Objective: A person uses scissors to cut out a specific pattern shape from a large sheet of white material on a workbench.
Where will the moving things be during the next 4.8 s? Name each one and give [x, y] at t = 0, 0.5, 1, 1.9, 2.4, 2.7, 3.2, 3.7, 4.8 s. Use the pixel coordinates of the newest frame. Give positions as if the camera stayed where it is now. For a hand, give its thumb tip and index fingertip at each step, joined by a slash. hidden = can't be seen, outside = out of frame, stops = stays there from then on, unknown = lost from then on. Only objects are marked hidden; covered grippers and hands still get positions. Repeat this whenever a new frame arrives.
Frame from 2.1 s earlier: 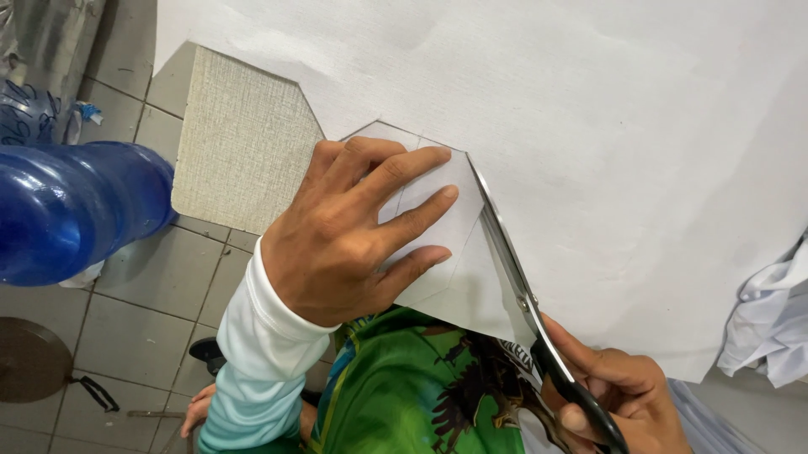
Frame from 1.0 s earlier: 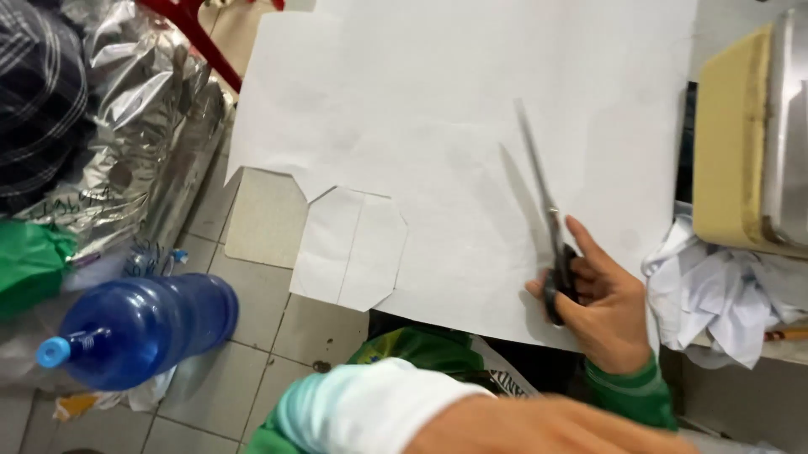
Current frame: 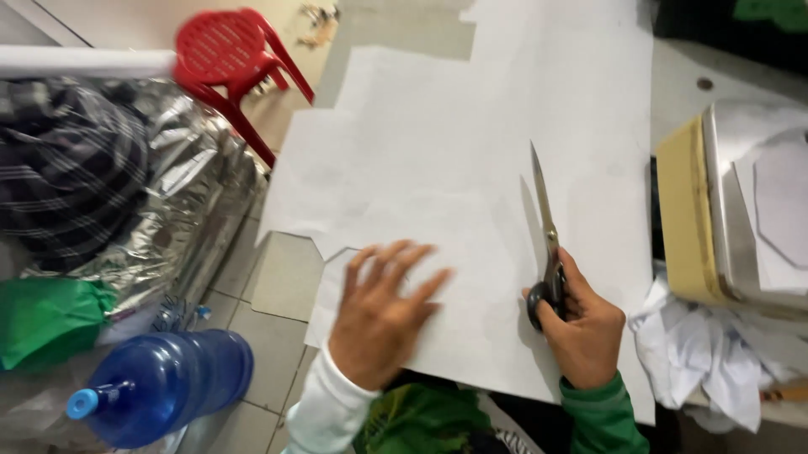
black-handled scissors: [552, 237] [540, 247] [565, 249] [602, 248] [585, 251] [587, 257] [560, 293] [565, 336] [559, 447]
large white sheet: [480, 189] [480, 157] stops
white pattern piece with marked corner: [327, 296] [326, 286] [324, 277] [485, 257] [484, 259] [484, 259] [484, 259] [484, 259] [486, 277]
white pattern piece with clipped corners: [394, 285] [403, 266] [364, 287] [524, 262] stops
left hand: [448, 324]/[462, 290] [409, 274]/[401, 230] [358, 293]/[304, 256] [491, 276]/[483, 232] [490, 281]/[474, 241] [493, 282]/[479, 240] [503, 279]/[489, 240] [500, 280]/[488, 240] [500, 299]/[498, 260]
right hand: [539, 301]/[563, 252] [526, 311]/[547, 262] [545, 306]/[573, 257] [584, 300]/[608, 253] [565, 307]/[590, 256] [586, 311]/[598, 264] [539, 369]/[575, 306] [547, 414]/[575, 346] outside

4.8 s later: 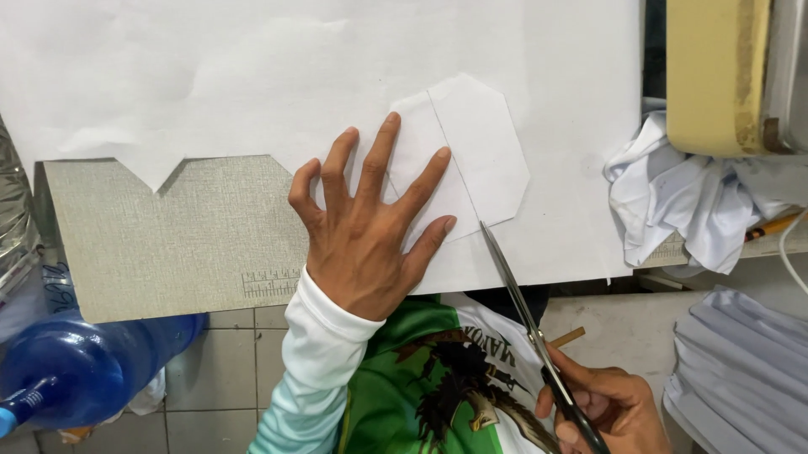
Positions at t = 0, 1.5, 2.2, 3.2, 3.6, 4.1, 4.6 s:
black-handled scissors: [535, 335] [527, 321] [526, 324] [527, 326] [526, 329] [519, 316] [523, 316]
white pattern piece with marked corner: [427, 174] [421, 158] stops
right hand: [557, 412]/[549, 346] [541, 409]/[544, 333] [542, 418]/[542, 333] [542, 425]/[547, 340] [539, 427]/[547, 342] [531, 410]/[536, 328] [532, 413]/[537, 329]

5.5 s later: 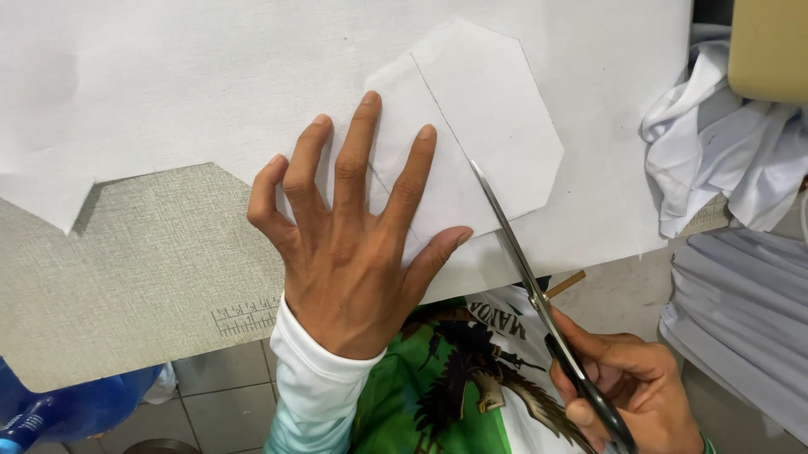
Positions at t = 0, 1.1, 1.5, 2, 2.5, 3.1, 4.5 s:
black-handled scissors: [538, 300] [540, 292] [543, 294] [535, 288] [538, 289] [534, 284] [522, 265]
left hand: [480, 225]/[426, 131] [482, 227]/[429, 136] [482, 231]/[430, 135] [477, 235]/[431, 136] [475, 240]/[432, 139] [479, 239]/[434, 142] [479, 245]/[437, 146]
right hand: [566, 408]/[559, 312] [563, 403]/[555, 306] [566, 408]/[558, 309] [561, 396]/[552, 300] [558, 400]/[552, 302] [561, 387]/[552, 291] [549, 375]/[538, 279]

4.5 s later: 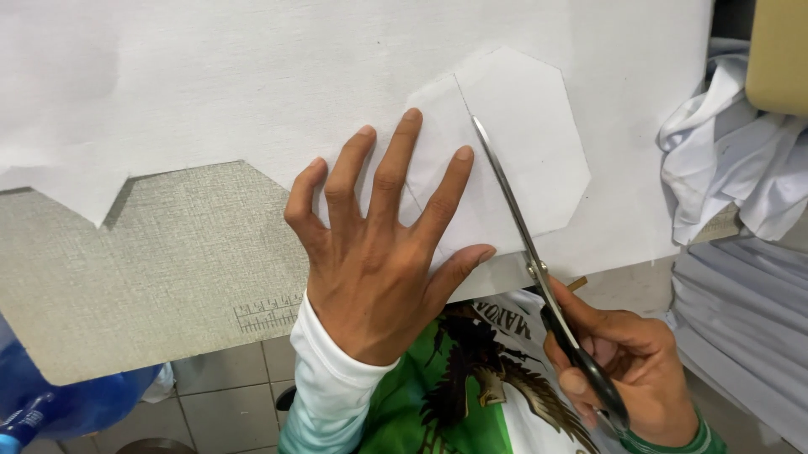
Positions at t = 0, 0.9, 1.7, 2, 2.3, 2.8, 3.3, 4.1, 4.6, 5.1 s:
black-handled scissors: [537, 269] [534, 269] [532, 266] [527, 258] [529, 257] [531, 258] [527, 246] [524, 241] [532, 241] outside
left hand: [501, 248]/[461, 150] [498, 245]/[458, 151] [496, 248]/[458, 154] [500, 246]/[459, 155] [497, 247]/[462, 156] [495, 248]/[460, 155] [496, 249]/[462, 157] [499, 248]/[465, 158] [504, 253]/[461, 161] [501, 240]/[472, 197]
right hand: [562, 377]/[551, 284] [557, 379]/[553, 281] [558, 371]/[550, 277] [552, 368]/[545, 272] [555, 371]/[548, 272] [558, 372]/[552, 271] [558, 361]/[550, 266] [553, 356]/[548, 259] [555, 356]/[549, 256] [662, 219]/[701, 156]

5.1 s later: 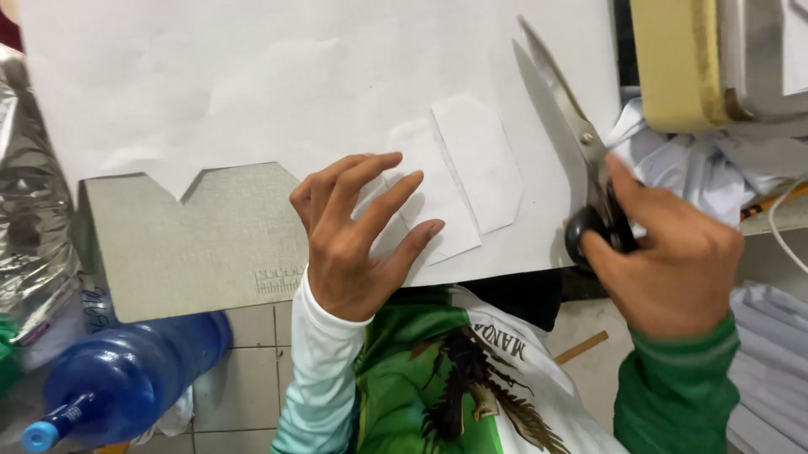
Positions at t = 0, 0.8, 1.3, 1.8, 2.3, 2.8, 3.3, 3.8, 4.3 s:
white pattern piece with marked corner: [432, 192] [402, 168] [351, 98] [473, 149] [477, 156] [473, 171] [460, 166] [428, 203] [483, 244]
white pattern piece with clipped corners: [480, 161] [480, 161] [499, 200] [549, 259] [531, 202] [622, 170] [714, 197] [679, 220] [633, 348]
left hand: [444, 219]/[418, 183] [380, 227]/[382, 220] [267, 160]/[261, 156] [412, 198]/[404, 172] [422, 213]/[434, 164] [409, 217]/[404, 168] [377, 205]/[364, 183] [372, 217]/[375, 230] [391, 226]/[399, 231]
right hand: [593, 222]/[607, 167] [469, 161]/[472, 72] [507, 171]/[519, 176] [608, 188]/[611, 196] [611, 162]/[659, 124] [697, 153]/[710, 119] [745, 169]/[729, 137] [703, 175]/[693, 163] [604, 219]/[596, 214]

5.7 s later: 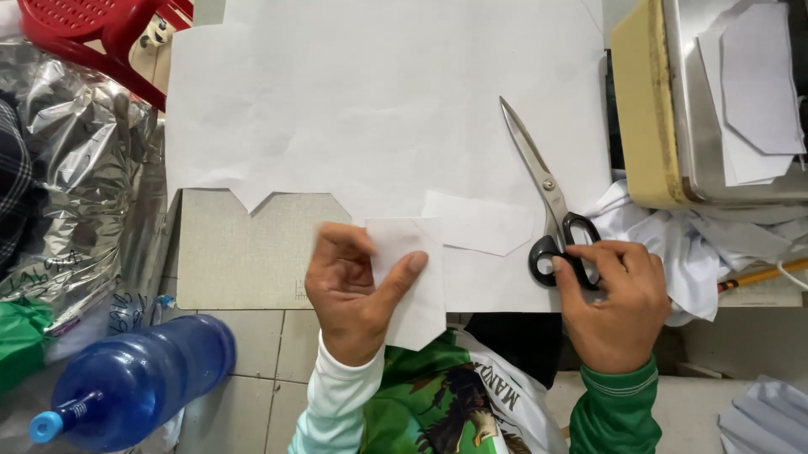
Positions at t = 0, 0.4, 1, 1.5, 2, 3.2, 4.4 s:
black-handled scissors: [549, 187] [545, 191] [544, 218] [532, 305] [514, 339] [542, 365] [530, 334]
white pattern piece with marked corner: [408, 280] [444, 304] [431, 304] [440, 278] [459, 291] [469, 314] [477, 311]
left hand: [415, 257]/[361, 244] [459, 276]/[436, 271] [467, 274]/[455, 265] [474, 245]/[464, 237] [496, 266]/[486, 258] [518, 288]/[515, 282] [521, 286]/[516, 278]
right hand: [557, 258]/[575, 251] [557, 259]/[577, 224] [588, 274]/[589, 209] [563, 406]/[571, 311] [560, 447]/[549, 343] outside/[555, 351] [562, 453]/[558, 356]

